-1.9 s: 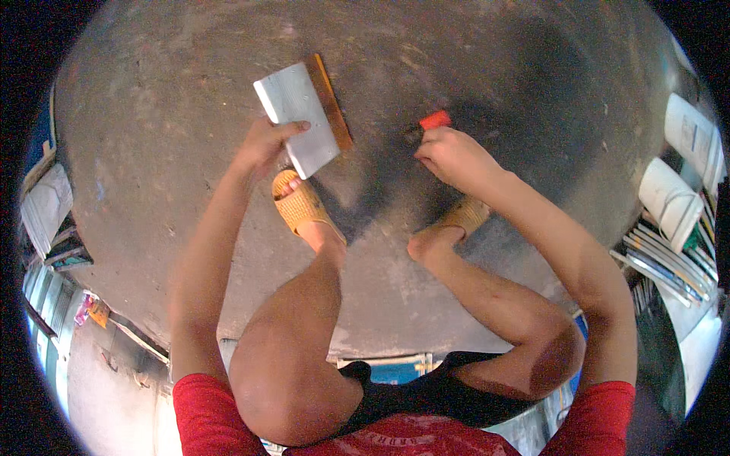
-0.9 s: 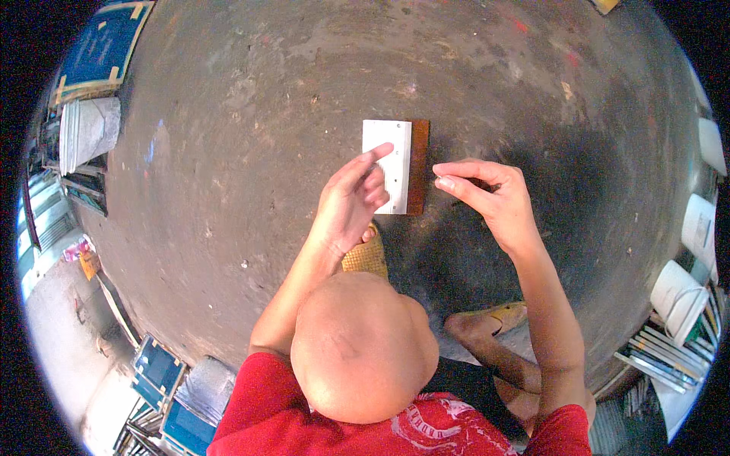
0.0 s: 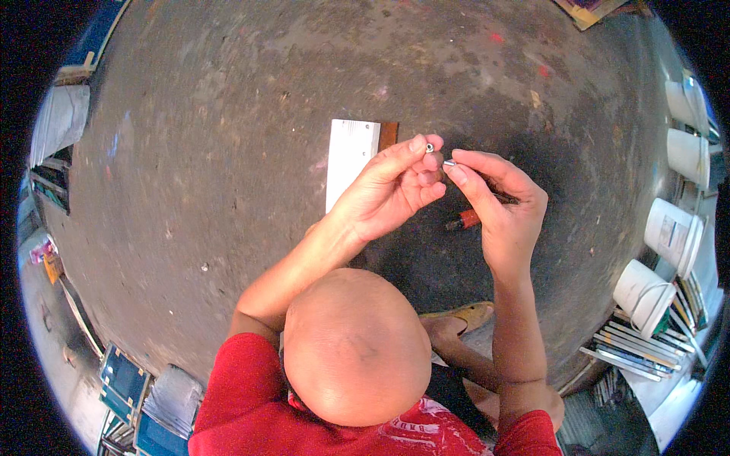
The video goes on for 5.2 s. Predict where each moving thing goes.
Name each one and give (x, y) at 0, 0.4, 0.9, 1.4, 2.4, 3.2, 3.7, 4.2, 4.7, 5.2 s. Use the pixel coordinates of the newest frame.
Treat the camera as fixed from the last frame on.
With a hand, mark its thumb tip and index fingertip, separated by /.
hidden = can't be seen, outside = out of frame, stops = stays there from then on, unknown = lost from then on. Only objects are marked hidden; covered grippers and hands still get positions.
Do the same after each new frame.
aluminium squeegee with orange blade: (357, 157) (357, 157) (357, 157) (357, 157) (357, 157) (357, 157) (357, 157) (404, 177) (421, 176) (416, 174)
small silver screw: (449, 163) (454, 166) (456, 173) (461, 175) hidden hidden hidden hidden hidden hidden
small silver sleeve nut: (430, 148) (440, 159) (447, 164) (453, 166) (299, 207) hidden hidden hidden (407, 190) hidden
left hand: (410, 140)/(436, 140) (417, 146)/(443, 148) (428, 153)/(454, 152) (434, 156)/(462, 158) (296, 210)/(293, 205) (325, 184)/(328, 184) (327, 180)/(330, 181) (372, 187)/(380, 184) (403, 192)/(401, 192) (419, 230)/(400, 190)
right hand: (457, 173)/(458, 156) (460, 173)/(462, 160) (462, 182)/(466, 166) (466, 184)/(470, 169) (425, 182)/(428, 181) (360, 198)/(368, 194) (373, 191)/(377, 188) (430, 184)/(428, 184) (446, 187)/(442, 187) (435, 188)/(435, 186)

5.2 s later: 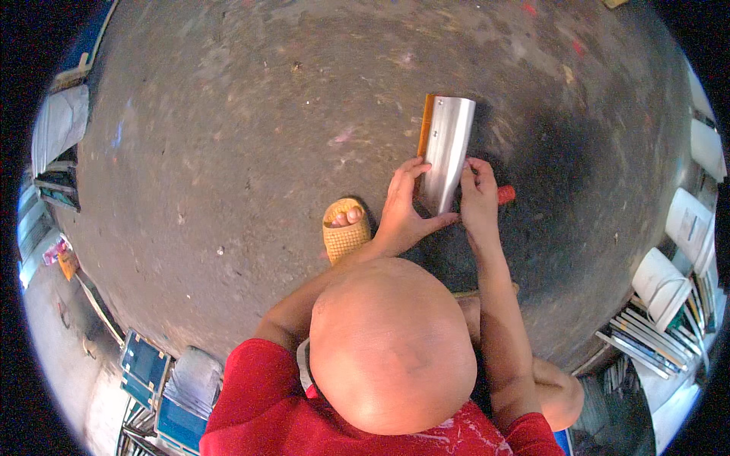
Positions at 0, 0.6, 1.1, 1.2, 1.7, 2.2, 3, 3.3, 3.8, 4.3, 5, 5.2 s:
aluminium squeegee with orange blade: (446, 150) (406, 137) (453, 127) (454, 127) (446, 123) (446, 121) (423, 123) (417, 126) (436, 132) (437, 132) (423, 140) (431, 150)
left hand: (448, 209)/(427, 166) (398, 195)/(419, 165) (439, 201)/(448, 173) (439, 202)/(448, 176) (436, 201)/(443, 175) (431, 199)/(435, 173) (403, 189)/(404, 164) (397, 189)/(400, 166) (408, 188)/(414, 164) (409, 190)/(413, 169) (403, 180)/(417, 162) (408, 187)/(416, 166)
right hand: (465, 164)/(464, 161) (459, 170)/(462, 162) (470, 173)/(476, 161) (469, 173)/(476, 163) (467, 175)/(474, 164) (456, 169)/(471, 165) (430, 165)/(441, 163) (432, 163)/(438, 166) (439, 163)/(438, 172) (449, 162)/(441, 181) (497, 106)/(474, 111) (500, 120)/(473, 118)

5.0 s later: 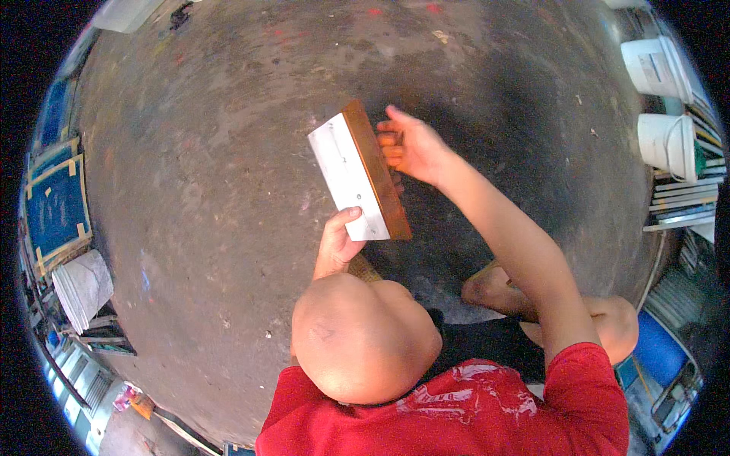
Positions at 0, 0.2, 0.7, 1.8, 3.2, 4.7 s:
aluminium squeegee with orange blade: (359, 172) (372, 175) (331, 193) (374, 195) (309, 173) (242, 146)
red-handled screwdriver: (388, 139) (400, 148) (424, 168) (412, 144) (466, 134) (410, 185)
left hand: (358, 210)/(367, 190) (367, 213)/(371, 193) (321, 225)/(341, 208) (357, 231)/(380, 218) (318, 198)/(321, 186) (291, 152)/(280, 149)
right hand: (389, 112)/(377, 128) (402, 119)/(385, 131) (436, 179)/(429, 162) (428, 139)/(414, 131) (460, 146)/(455, 144) (431, 214)/(405, 170)

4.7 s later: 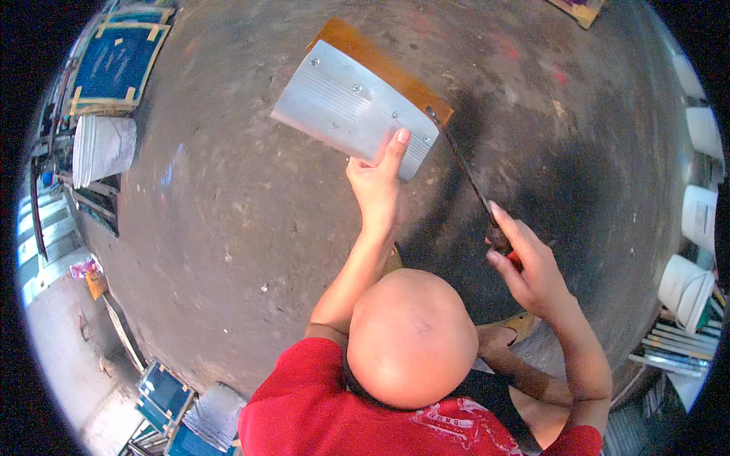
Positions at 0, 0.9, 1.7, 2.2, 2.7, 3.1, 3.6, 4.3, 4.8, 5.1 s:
aluminium squeegee with orange blade: (359, 101) (369, 105) (391, 160) (452, 183) (473, 190) (488, 229) (495, 249) (431, 150) (385, 108) (404, 112)
red-handled screwdriver: (490, 222) (519, 215) (510, 192) (509, 172) (514, 168) (521, 226) (516, 253) (557, 231) (444, 207) (448, 208)
left hand: (405, 134)/(391, 125) (393, 151)/(396, 128) (386, 171)/(403, 184) (433, 209)/(458, 209) (449, 220)/(473, 217) (460, 256)/(485, 257) (467, 268)/(503, 263) (434, 174)/(441, 165) (392, 127)/(397, 115) (407, 134)/(406, 120)
right hand: (496, 256)/(496, 208) (517, 245)/(532, 209) (511, 200)/(509, 179) (516, 180)/(506, 151) (519, 199)/(501, 185) (532, 231)/(514, 212) (535, 251)/(531, 241) (546, 237)/(545, 236) (445, 218)/(459, 203) (448, 211)/(458, 205)

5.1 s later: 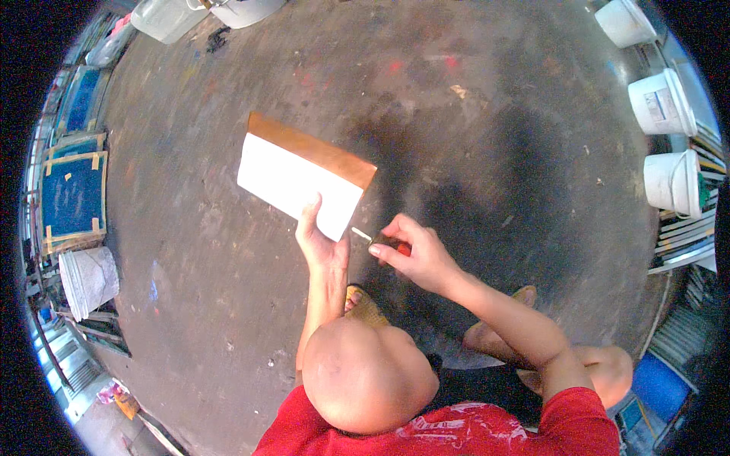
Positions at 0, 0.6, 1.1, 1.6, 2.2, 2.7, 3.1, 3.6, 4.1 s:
aluminium squeegee with orange blade: (306, 177) (299, 163) (325, 164) (259, 185) (256, 191) (264, 195) (263, 191) (255, 192) (257, 188)
red-handled screwdriver: (378, 242) (376, 235) (402, 236) (427, 222) (426, 233) (437, 228) (452, 231) (444, 233) (435, 247)
left hand: (314, 196)/(313, 182) (315, 191)/(311, 176) (347, 191)/(341, 174) (309, 196)/(298, 193) (312, 203)/(299, 200) (309, 209)/(298, 205) (314, 206)/(304, 203) (310, 206)/(299, 203) (310, 204)/(296, 201)
right hand: (376, 245)/(387, 234) (395, 242)/(384, 228) (403, 241)/(392, 217) (457, 255)/(443, 215) (454, 259)/(440, 227) (476, 246)/(479, 195) (497, 237)/(496, 224) (489, 269)/(490, 230) (477, 283)/(476, 250)

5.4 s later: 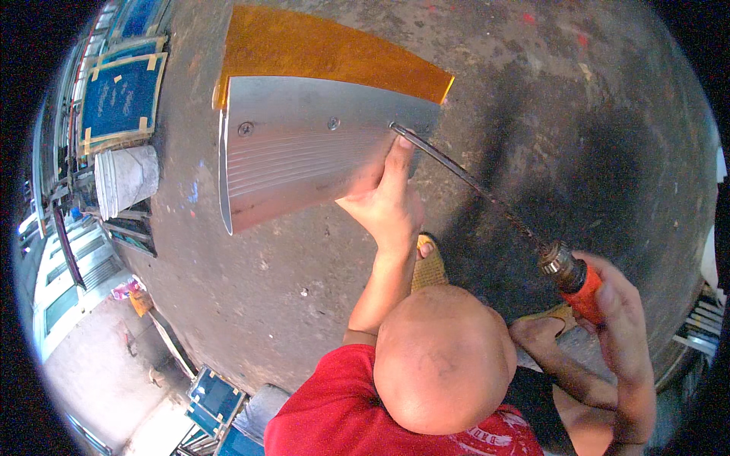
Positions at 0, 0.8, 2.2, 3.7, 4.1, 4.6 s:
aluminium squeegee with orange blade: (325, 120) (320, 134) (314, 134) (357, 117) (336, 131) (337, 130)
red-handled screwdriver: (538, 243) (534, 267) (526, 258) (574, 235) (563, 233) (557, 239)
small silver screw: (392, 125) (389, 139) (382, 137) (385, 117) (377, 127) (381, 127)
left hand: (404, 141)/(388, 133) (402, 150)/(382, 140) (391, 152)/(376, 141) (432, 142)/(412, 123) (427, 145)/(400, 128) (430, 146)/(399, 127)
right hand: (588, 284)/(579, 274) (595, 308)/(567, 326) (587, 304)/(554, 296) (587, 291)/(602, 249) (579, 284)/(594, 243) (591, 285)/(582, 253)

